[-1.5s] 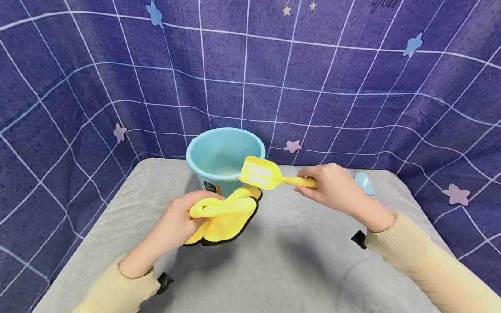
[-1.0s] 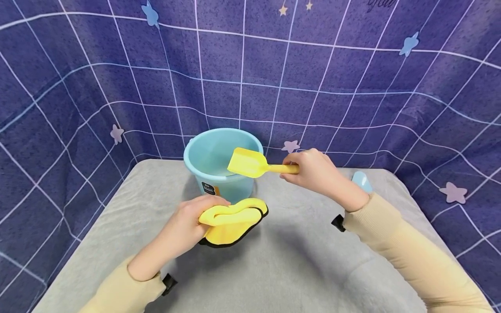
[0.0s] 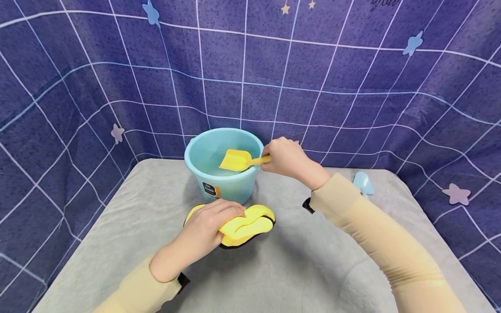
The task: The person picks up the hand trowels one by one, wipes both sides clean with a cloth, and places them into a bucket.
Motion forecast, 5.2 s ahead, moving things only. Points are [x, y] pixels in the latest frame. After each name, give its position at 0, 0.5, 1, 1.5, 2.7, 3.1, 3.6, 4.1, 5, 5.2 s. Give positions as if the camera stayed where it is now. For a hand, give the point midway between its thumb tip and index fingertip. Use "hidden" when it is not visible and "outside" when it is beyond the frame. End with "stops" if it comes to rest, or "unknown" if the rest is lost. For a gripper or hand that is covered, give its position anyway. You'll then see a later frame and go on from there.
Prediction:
yellow hand trowel: [248, 162] [239, 161] [233, 166] [228, 171] [226, 174] [232, 173] stops
right hand: [259, 163] [247, 160] [242, 163] [231, 168] [232, 169] [236, 161] [251, 155] [289, 152] [339, 169] [345, 176]

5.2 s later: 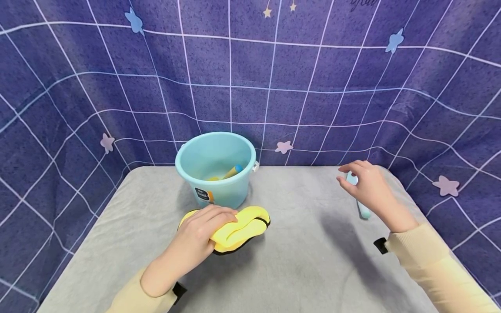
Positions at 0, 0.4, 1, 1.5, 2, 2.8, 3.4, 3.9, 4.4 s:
yellow cloth with black trim: [228, 229] [229, 230] [228, 232] [226, 232] [227, 232] [223, 232] [219, 229] [216, 228] [213, 226]
left hand: [223, 222] [224, 223] [222, 223] [222, 224] [222, 224] [217, 224] [215, 222] [212, 220] [209, 219]
right hand: [335, 174] [342, 187] [351, 197] [355, 199] [356, 203] [362, 208] [366, 206] unknown

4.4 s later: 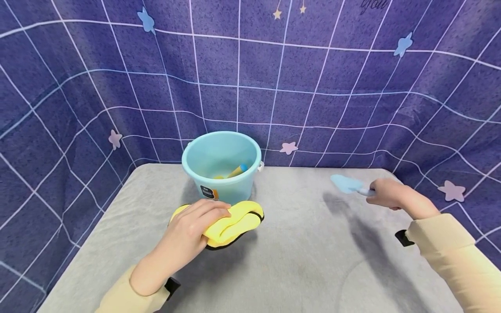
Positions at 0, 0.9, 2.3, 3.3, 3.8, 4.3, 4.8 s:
yellow cloth with black trim: [220, 223] [221, 217] [228, 196] [241, 209] [239, 211] [233, 215] [228, 220]
light blue hand trowel: hidden [332, 191] [294, 215] [289, 218] [288, 219] [286, 221] [286, 224]
left hand: [216, 216] [212, 208] [232, 197] [257, 215] [262, 224] [261, 225] [257, 228]

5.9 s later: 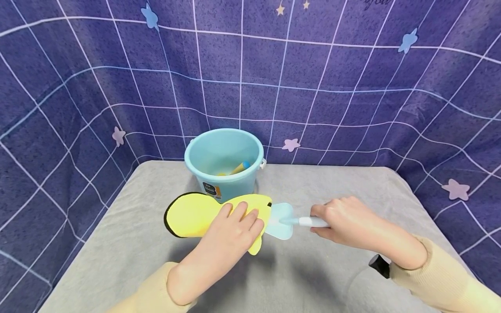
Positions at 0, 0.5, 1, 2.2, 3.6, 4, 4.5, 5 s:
yellow cloth with black trim: [219, 217] [214, 220] [201, 225] [228, 203] [240, 216] [239, 216] [234, 215] [225, 216]
left hand: [243, 225] [233, 222] [221, 222] [249, 199] [269, 224] [266, 226] [257, 226] [246, 227]

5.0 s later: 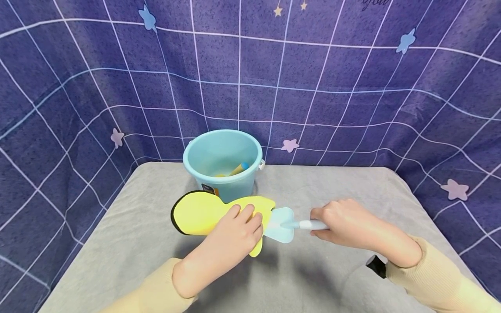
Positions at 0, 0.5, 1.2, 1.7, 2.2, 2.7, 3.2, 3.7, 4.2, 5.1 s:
yellow cloth with black trim: [224, 217] [209, 220] [188, 220] [184, 209] [212, 207] [233, 213] [237, 214] [238, 214] [235, 215] [228, 217]
left hand: [244, 229] [232, 221] [213, 216] [209, 202] [237, 202] [263, 212] [269, 220] [269, 224] [265, 224] [251, 225]
right hand: [310, 231] [311, 233] [310, 232] [309, 231] [305, 231] [302, 229] [300, 228] [300, 227] [301, 228] [305, 229]

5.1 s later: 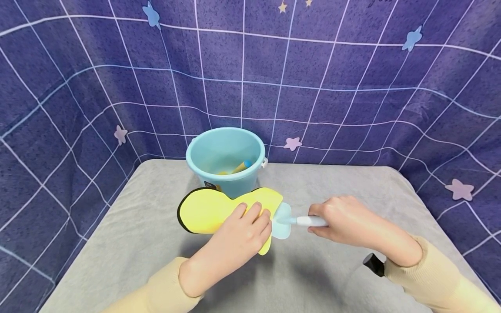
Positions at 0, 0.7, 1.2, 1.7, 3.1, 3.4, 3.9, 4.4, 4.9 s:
yellow cloth with black trim: [231, 215] [219, 217] [213, 217] [215, 225] [264, 235] [265, 238] [265, 238] [260, 240] [253, 239]
light blue hand trowel: [292, 221] [296, 221] [297, 221] [298, 213] [283, 206] [282, 208] [281, 210] [282, 210] [286, 210]
left hand: [254, 223] [242, 218] [233, 215] [232, 216] [254, 208] [255, 206] [256, 207] [252, 208] [243, 208]
right hand: [308, 227] [312, 228] [313, 228] [313, 222] [299, 216] [298, 217] [297, 219] [294, 219] [298, 220]

